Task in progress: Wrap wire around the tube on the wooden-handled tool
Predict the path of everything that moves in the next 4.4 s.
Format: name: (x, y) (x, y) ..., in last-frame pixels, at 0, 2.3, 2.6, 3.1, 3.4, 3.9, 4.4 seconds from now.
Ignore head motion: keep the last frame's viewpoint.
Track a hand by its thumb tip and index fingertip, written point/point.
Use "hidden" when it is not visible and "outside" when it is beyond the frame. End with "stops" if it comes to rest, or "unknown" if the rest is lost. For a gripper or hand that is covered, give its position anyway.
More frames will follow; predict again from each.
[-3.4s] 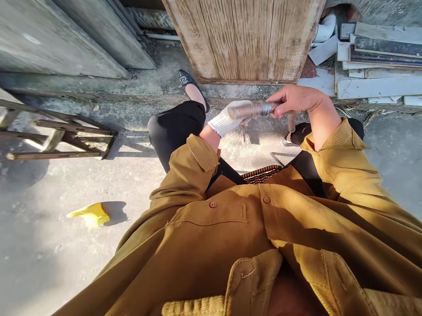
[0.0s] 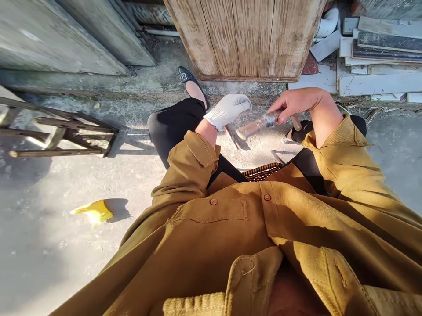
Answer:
wooden-handled tool with tube: (270, 119) hidden (274, 69) (274, 95) (271, 92) (266, 86) (261, 112)
thin silver wire: (268, 120) (266, 114) (272, 66) (271, 95) (263, 126) (263, 86) (257, 113)
left hand: (250, 107)/(249, 112) (239, 94)/(241, 102) (258, 113)/(260, 117) (256, 114)/(258, 116) (241, 95)/(243, 103) (252, 111)/(253, 112) (250, 108)/(254, 110)

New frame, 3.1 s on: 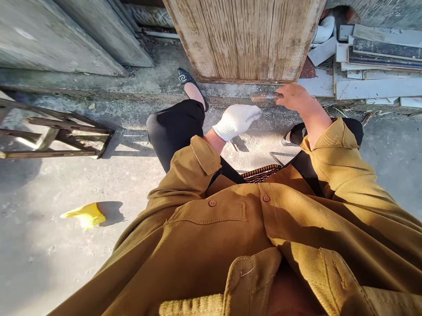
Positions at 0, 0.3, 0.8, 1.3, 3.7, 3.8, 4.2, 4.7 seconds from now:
wooden-handled tool with tube: (273, 97) (270, 95) (266, 89) (260, 114) (267, 117) (268, 116) (271, 98) (272, 86)
slender reddish-brown tool: (234, 147) (234, 147) (234, 147) (234, 147) hidden (225, 125) (237, 115) (281, 80)
thin silver wire: (270, 97) (262, 128) (263, 88) (256, 115) (266, 117) (266, 117) (272, 98) (272, 85)
left hand: (255, 116)/(257, 118) (240, 97)/(242, 105) (251, 113)/(253, 114) (249, 110)/(253, 113) unknown

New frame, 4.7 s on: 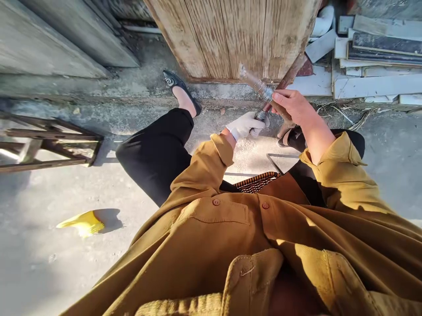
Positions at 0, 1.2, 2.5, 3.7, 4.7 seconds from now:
wooden-handled tool with tube: (268, 94) (263, 92) (246, 110) (247, 119) (249, 123)
slender reddish-brown tool: (277, 90) (273, 93) (246, 128) hidden hidden
thin silver wire: (268, 93) (263, 90) (245, 110) hidden hidden
left hand: (267, 127)/(266, 125) (242, 103)/(242, 106) (238, 117)/(242, 113) (241, 116)/(243, 118) (245, 122)/(247, 123)
right hand: (263, 92)/(270, 102) (259, 85)/(265, 99) (246, 112)/(245, 116) (244, 121)/(241, 121) (245, 125)/(250, 125)

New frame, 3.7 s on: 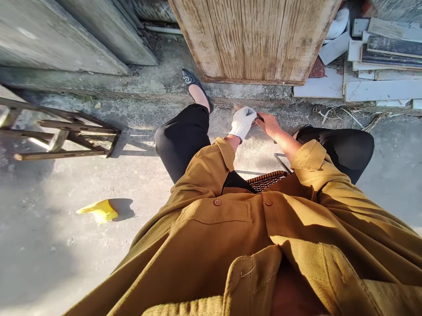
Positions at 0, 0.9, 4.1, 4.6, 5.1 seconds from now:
wooden-handled tool with tube: (258, 118) (260, 122) (258, 112) (272, 104) (262, 133)
thin silver wire: hidden hidden (259, 112) (270, 104) (261, 133)
left hand: (253, 115)/(255, 117) (256, 121)/(258, 122) (265, 115)/(261, 118) (263, 128)/(266, 131) (254, 117)/(259, 118)
right hand: (256, 120)/(252, 119) (257, 123)/(261, 124) (258, 115)/(257, 110) (271, 106)/(271, 99) (265, 133)/(260, 128)

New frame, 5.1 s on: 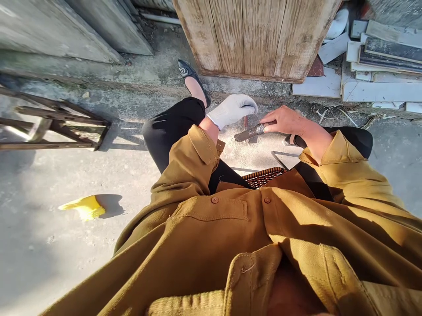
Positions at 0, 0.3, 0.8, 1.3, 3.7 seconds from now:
wooden-handled tool with tube: (260, 129) (264, 108) (272, 104) (265, 114) (264, 119)
thin silver wire: (259, 129) (263, 108) (271, 104) (264, 114) (263, 119)
left hand: (252, 111)/(257, 114) (257, 110)/(259, 112) (261, 124)/(264, 128) (257, 111)/(259, 113) (255, 109)/(259, 111)
right hand: (263, 129)/(258, 124) (265, 113)/(261, 101) (274, 107)/(273, 105) (266, 116)/(262, 111) (268, 124)/(260, 114)

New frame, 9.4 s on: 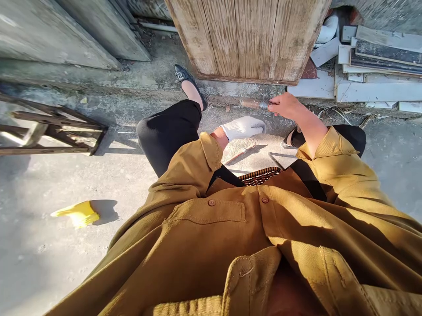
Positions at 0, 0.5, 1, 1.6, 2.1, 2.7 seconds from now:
wooden-handled tool with tube: (264, 105) (263, 130) (263, 106) (272, 108) (265, 122) (268, 131)
thin silver wire: (262, 105) (263, 130) (260, 105) (270, 107) (263, 122) (267, 131)
left hand: (261, 130)/(263, 136) (254, 120)/(257, 123) (256, 118)/(256, 124) (258, 122)/(260, 126) (255, 120)/(257, 122) (255, 121)/(257, 124)
right hand: (266, 110)/(270, 114) (270, 132)/(265, 134) (266, 119)/(267, 117) (277, 114)/(280, 113) (271, 128)/(270, 128) (275, 134)/(279, 132)

